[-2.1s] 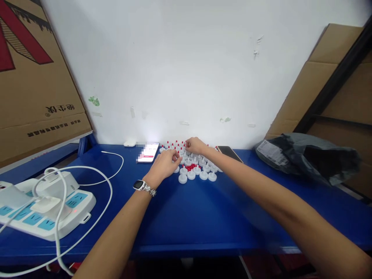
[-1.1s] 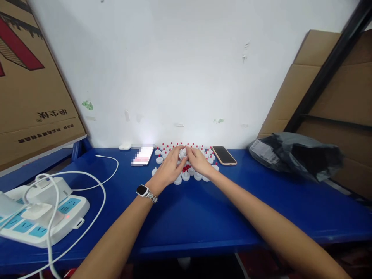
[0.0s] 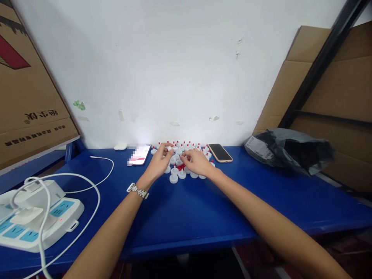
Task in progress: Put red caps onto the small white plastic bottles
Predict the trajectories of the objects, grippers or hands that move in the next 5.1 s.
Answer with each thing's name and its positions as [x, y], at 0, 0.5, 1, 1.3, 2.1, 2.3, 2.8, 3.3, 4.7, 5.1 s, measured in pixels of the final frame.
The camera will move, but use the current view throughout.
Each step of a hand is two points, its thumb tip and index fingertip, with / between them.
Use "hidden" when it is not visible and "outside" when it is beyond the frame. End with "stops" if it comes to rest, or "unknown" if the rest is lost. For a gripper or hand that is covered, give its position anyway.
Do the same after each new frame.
white plastic nozzle top: hidden hidden hidden [167, 153] [177, 152] [175, 151] [173, 150] [166, 147] hidden hidden
white plastic nozzle top: hidden hidden hidden hidden hidden hidden hidden hidden [179, 153] [169, 148]
left hand: [173, 149]/[173, 147] [169, 155]/[166, 153] [162, 156]/[162, 157] [163, 156]/[162, 157] [181, 149]/[182, 152] [173, 146]/[175, 151] [175, 149]/[176, 154] [158, 144]/[160, 145] [183, 153]/[183, 149] [172, 146]/[172, 147]
right hand: [182, 156]/[184, 162] [176, 146]/[176, 146] [170, 149]/[171, 148] [167, 153]/[172, 154] [183, 146]/[184, 159] [185, 146]/[187, 156] [184, 155]/[185, 161] [168, 144]/[169, 145] [183, 148]/[185, 158] [188, 143]/[188, 154]

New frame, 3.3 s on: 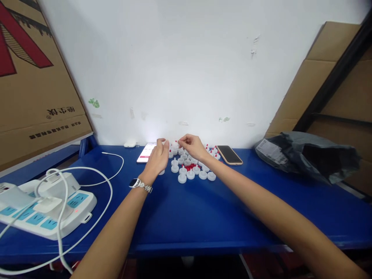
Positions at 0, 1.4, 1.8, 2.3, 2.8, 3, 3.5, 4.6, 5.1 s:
white plastic nozzle top: hidden [189, 152] [180, 147] [180, 154] [173, 147] [173, 150] hidden hidden hidden
white plastic nozzle top: hidden hidden hidden hidden hidden hidden [169, 154] [175, 149] [177, 155]
left hand: [169, 143]/[169, 144] [194, 153]/[193, 149] [183, 145]/[183, 146] [185, 157]/[183, 152] [163, 152]/[164, 148] [163, 155]/[164, 152] [162, 156]/[163, 152] [178, 151]/[178, 148] [181, 159]/[177, 152]
right hand: [178, 143]/[179, 145] [194, 147]/[195, 158] [199, 143]/[198, 154] [194, 151]/[196, 157] [177, 145]/[175, 145] [176, 148]/[175, 149] [168, 151]/[172, 152] [194, 157]/[197, 163] [180, 153]/[181, 154]

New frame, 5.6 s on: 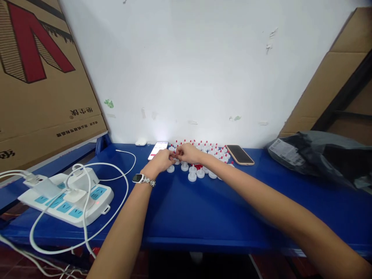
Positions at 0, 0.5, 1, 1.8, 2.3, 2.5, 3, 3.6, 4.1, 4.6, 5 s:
white plastic nozzle top: hidden [171, 149] [186, 150] [191, 147] [179, 145] [177, 151] [178, 155] hidden hidden hidden hidden
white plastic nozzle top: hidden hidden hidden hidden hidden hidden hidden hidden [197, 152] [185, 147] [181, 148]
left hand: [175, 162]/[176, 162] [168, 160]/[171, 160] [192, 153]/[189, 146] [194, 147]/[195, 148] [182, 145]/[183, 145] [183, 153]/[181, 148] [174, 157]/[178, 152] [170, 155]/[176, 150] [202, 153]/[202, 151] [189, 148]/[188, 145] [185, 150]/[182, 143]
right hand: [179, 158]/[178, 159] [173, 154]/[175, 151] [189, 144]/[193, 152] [194, 143]/[199, 154] [198, 152]/[200, 159] [194, 153]/[193, 156] [180, 152]/[179, 153] [176, 144]/[179, 145] [200, 146]/[201, 156] [200, 154]/[202, 159] [184, 146]/[184, 145]

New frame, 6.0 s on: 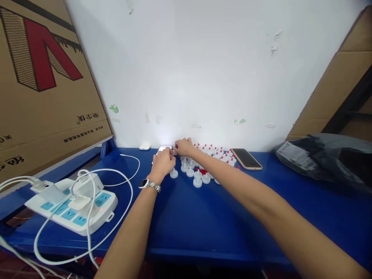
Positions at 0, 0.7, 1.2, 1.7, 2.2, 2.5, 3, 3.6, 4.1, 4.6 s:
white plastic nozzle top: hidden [200, 152] [197, 152] [185, 149] [184, 153] [179, 149] [181, 148] hidden hidden hidden
white plastic nozzle top: hidden hidden hidden hidden hidden hidden hidden [185, 146] [200, 155] [202, 154]
left hand: [171, 157]/[173, 154] [205, 155]/[203, 159] [202, 154]/[201, 152] [188, 149]/[188, 149] [189, 154]/[187, 151] [175, 157]/[178, 145] [175, 162]/[179, 152] [182, 158]/[183, 150] [205, 158]/[203, 154] [207, 151]/[208, 156]
right hand: [175, 148]/[177, 149] [205, 149]/[208, 160] [203, 148]/[206, 158] [203, 154]/[207, 162] [186, 150]/[188, 151] [180, 145]/[180, 146] [182, 146]/[181, 147] [185, 143]/[187, 145] [206, 151]/[207, 162] [209, 150]/[209, 162]

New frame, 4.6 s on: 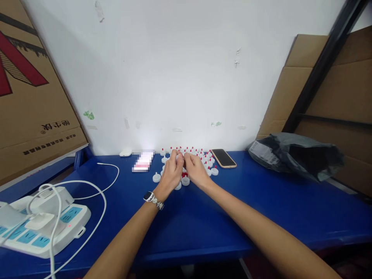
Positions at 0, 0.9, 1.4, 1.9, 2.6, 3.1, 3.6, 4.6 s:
white plastic nozzle top: [178, 158] [167, 157] [158, 162] hidden hidden hidden hidden hidden
white plastic nozzle top: hidden hidden hidden [163, 152] [175, 159] [167, 153] [171, 159] [171, 156]
left hand: [182, 155]/[184, 160] [171, 157]/[169, 154] [157, 165]/[160, 158] [156, 168]/[162, 159] [179, 164]/[179, 156] [167, 151]/[170, 155] [176, 162]/[174, 156] [167, 163]/[167, 158]
right hand: [184, 154]/[185, 165] [171, 156]/[172, 157] [161, 160]/[160, 161] [163, 150]/[165, 148] [178, 149]/[180, 159] [194, 148]/[195, 158] [178, 158]/[178, 161] [171, 150]/[172, 151]

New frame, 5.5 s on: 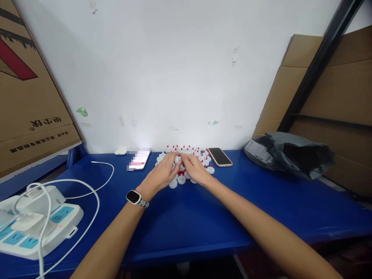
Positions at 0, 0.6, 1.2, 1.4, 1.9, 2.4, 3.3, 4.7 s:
white plastic nozzle top: [177, 159] [163, 153] [167, 157] [165, 149] [167, 153] hidden hidden hidden
white plastic nozzle top: hidden hidden hidden hidden hidden hidden [178, 160] [165, 179]
left hand: [180, 163]/[182, 156] [165, 151]/[166, 153] [168, 156]/[171, 154] [161, 154]/[163, 149] [162, 158]/[164, 158] [163, 159]/[165, 158] [181, 164]/[183, 159] [167, 185]/[165, 178]
right hand: [181, 153]/[182, 166] [184, 148]/[184, 159] [171, 155]/[170, 156] [169, 147]/[167, 148] [168, 148]/[169, 148] [168, 143]/[171, 144] [180, 155]/[183, 166] [171, 168]/[170, 172]

